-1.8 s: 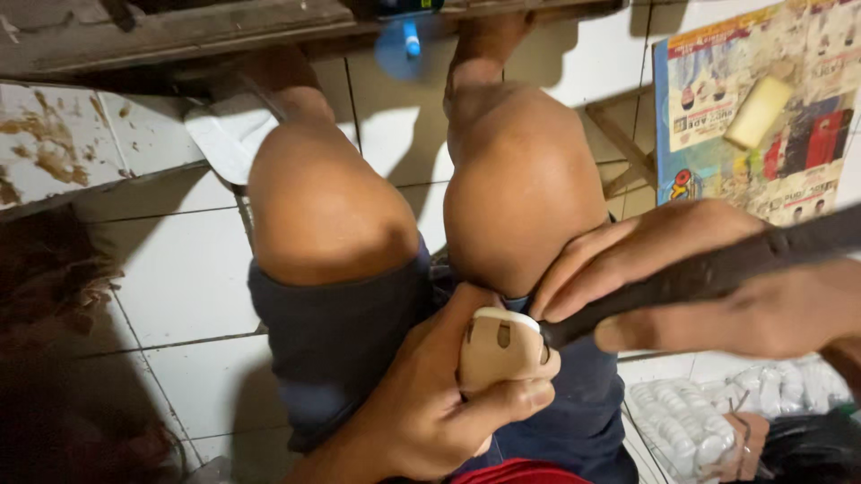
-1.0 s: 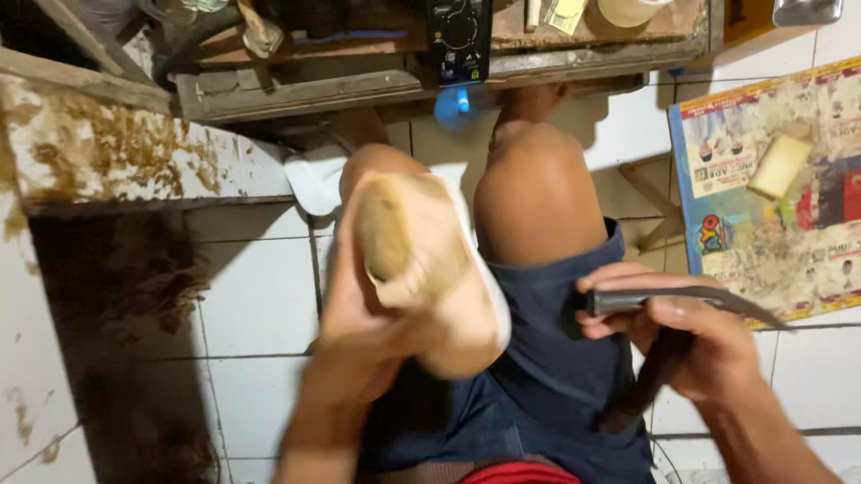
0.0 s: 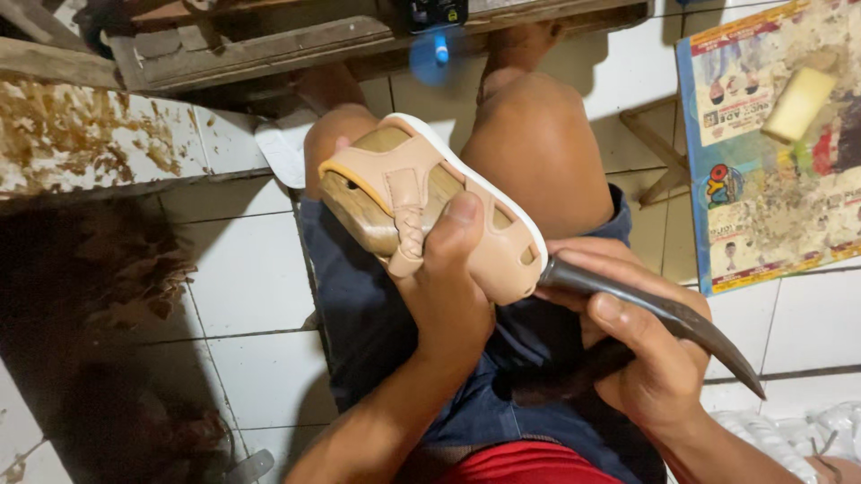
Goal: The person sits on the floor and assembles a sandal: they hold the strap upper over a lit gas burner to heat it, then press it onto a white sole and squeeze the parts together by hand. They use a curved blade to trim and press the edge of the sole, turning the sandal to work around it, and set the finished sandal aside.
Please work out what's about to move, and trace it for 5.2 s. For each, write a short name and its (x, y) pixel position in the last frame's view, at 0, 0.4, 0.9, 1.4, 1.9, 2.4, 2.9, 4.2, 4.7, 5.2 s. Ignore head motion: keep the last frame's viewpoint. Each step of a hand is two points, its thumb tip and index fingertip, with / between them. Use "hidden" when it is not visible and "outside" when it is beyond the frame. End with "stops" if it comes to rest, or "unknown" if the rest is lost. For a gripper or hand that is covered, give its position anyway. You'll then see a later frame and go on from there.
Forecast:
dark hammer with curved blade-like head: (652, 320) (673, 322) (676, 265) (678, 309) (650, 259) (640, 261) (684, 254) (705, 179) (742, 219) (742, 219)
beige sandal with white sole on a last: (433, 211) (427, 214) (451, 248) (453, 284) (458, 273) (453, 282) (465, 275) (525, 320) (575, 306) (562, 372)
left hand: (454, 208)/(353, 148) (487, 235)/(381, 169) (510, 257)/(490, 203) (422, 288)/(424, 191) (458, 271)/(468, 189) (450, 290)/(467, 195) (466, 272)/(481, 188) (574, 430)/(528, 244) (643, 406)/(561, 209) (621, 471)/(601, 318)
right hand: (604, 300)/(562, 256) (591, 316)/(567, 280) (595, 293)/(558, 268) (624, 321)/(574, 298) (564, 293)/(529, 265) (593, 284)/(537, 265) (584, 271)/(552, 256) (691, 175)/(701, 141) (618, 366)/(658, 261) (561, 469)/(565, 265)

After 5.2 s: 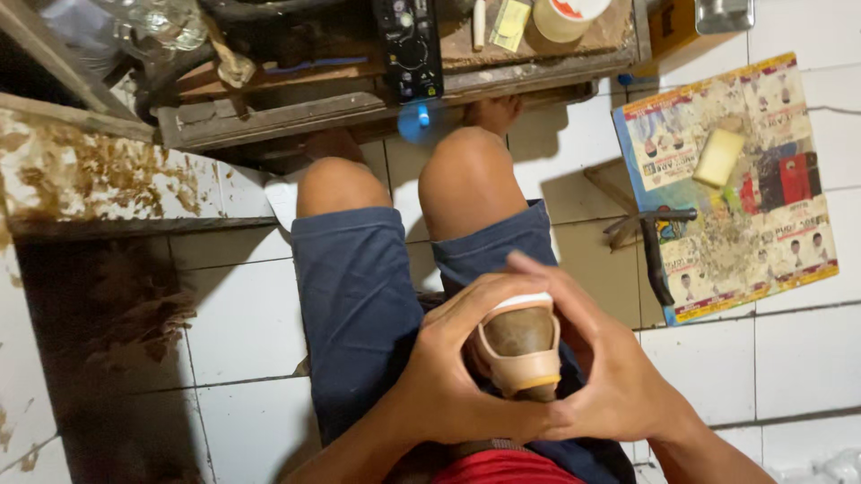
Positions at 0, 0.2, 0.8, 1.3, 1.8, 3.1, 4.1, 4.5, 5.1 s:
beige sandal with white sole on a last: (518, 347) (516, 366) (539, 314) (557, 222) (555, 230) (436, 307) (462, 351) (449, 365) (428, 366)
left hand: (565, 420)/(541, 295) (553, 431)/(528, 320) (478, 252)/(497, 193) (567, 262)/(558, 181) (567, 272)/(561, 176) (401, 318)/(418, 246) (484, 371)/(443, 309) (460, 367)/(407, 328) (452, 353)/(418, 343)
right hand: (523, 438)/(519, 267) (528, 443)/(509, 297) (519, 383)/(550, 347) (579, 237)/(571, 156) (559, 245)/(552, 180) (511, 321)/(462, 275) (502, 431)/(491, 305) (494, 442)/(473, 316) unknown

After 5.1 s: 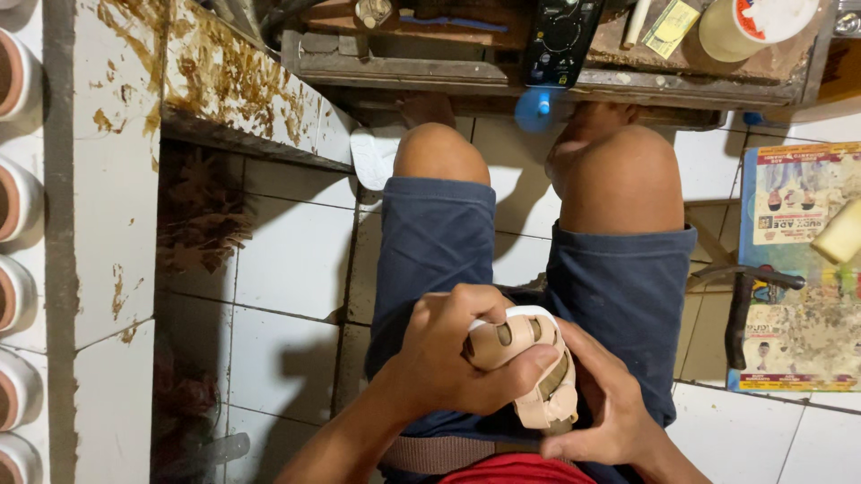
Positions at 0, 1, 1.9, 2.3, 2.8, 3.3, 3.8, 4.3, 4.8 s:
beige sandal with white sole on a last: (525, 363) (527, 381) (545, 390) (550, 393) (545, 392) (547, 396) (792, 283) (833, 322) (835, 306)
left hand: (550, 357)/(523, 338) (549, 383)/(500, 321) (546, 379)/(507, 329) (544, 379)/(513, 334) (544, 379)/(519, 331) (541, 381)/(522, 329) (569, 338)/(579, 286) (536, 297)/(544, 274) (536, 294)/(546, 277)

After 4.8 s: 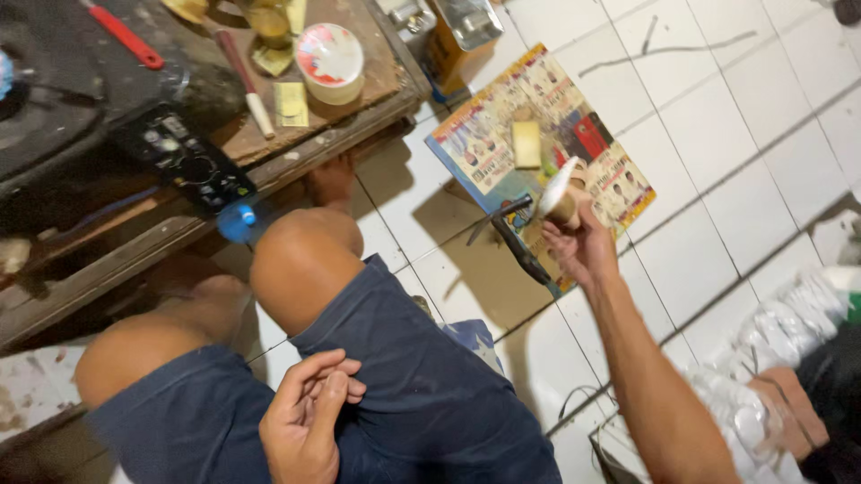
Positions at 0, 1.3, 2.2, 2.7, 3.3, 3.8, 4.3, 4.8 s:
beige sandal with white sole on a last: (561, 195) (397, 311) outside hidden outside outside hidden hidden
beige strap sandal upper on a last: hidden hidden hidden hidden hidden hidden outside (300, 134)
left hand: (338, 379)/(339, 356) (406, 353)/(372, 289) outside unknown
right hand: (579, 192)/(553, 195) (394, 314)/(374, 263) (267, 326)/(236, 295) (292, 250)/(279, 238) (299, 277)/(288, 254) (294, 303)/(279, 286) (253, 368)/(228, 421) (315, 69)/(249, 91)

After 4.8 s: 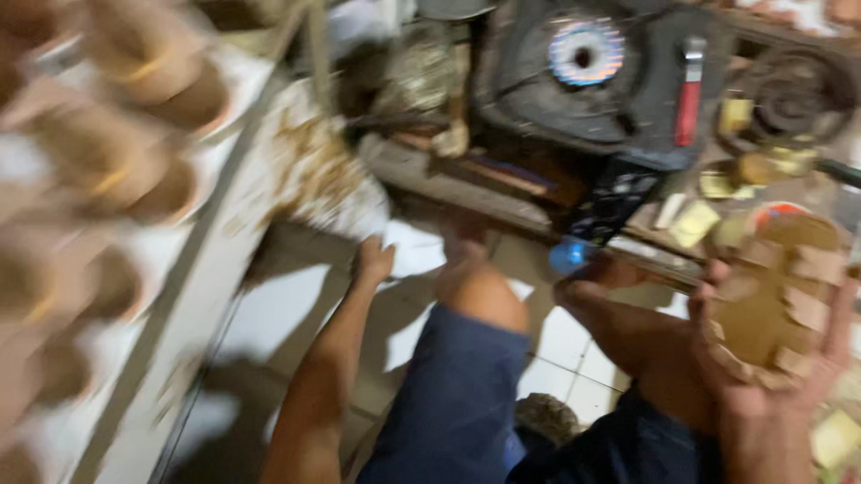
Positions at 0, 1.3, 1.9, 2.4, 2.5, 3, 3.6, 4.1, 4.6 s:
beige strap sandal upper on a last: (772, 298) (724, 281) (642, 263) (676, 270) (675, 271) (694, 273) (708, 280) (691, 275) (607, 13)
white sandal sole: (410, 250) (413, 244) (420, 240) (392, 246) (395, 207) (594, 2) outside (574, 27) (524, 66)
left hand: (405, 236)/(388, 237) (420, 236)/(401, 232) (413, 238)/(401, 232) (392, 233)/(402, 214) (390, 212)/(399, 188) (602, 21)/outside (574, 24)/outside (576, 69)/outside (515, 33)/(505, 14)
right hand: outside/(776, 241) (803, 264)/(716, 229) (691, 236)/(628, 215) (732, 247)/(667, 217) (731, 250)/(672, 218) (744, 252)/(686, 218) (782, 262)/(712, 222) (755, 251)/(701, 229) (604, 11)/outside

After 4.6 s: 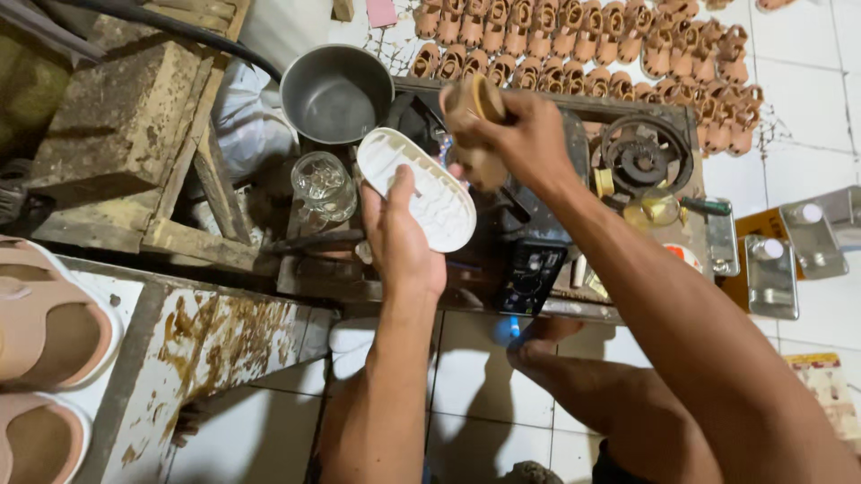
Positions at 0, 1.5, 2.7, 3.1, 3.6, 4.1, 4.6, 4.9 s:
beige strap sandal upper on a last: (476, 130) (505, 176) outside outside outside outside outside outside
white sandal sole: (417, 190) (384, 183) outside outside outside outside outside outside
left hand: (401, 168)/(389, 146) (327, 161)/(361, 135) outside/(527, 455) outside/(529, 445) outside/(534, 482) outside outside outside
right hand: (474, 127)/(484, 106) (511, 165)/(517, 154) outside outside outside outside outside outside

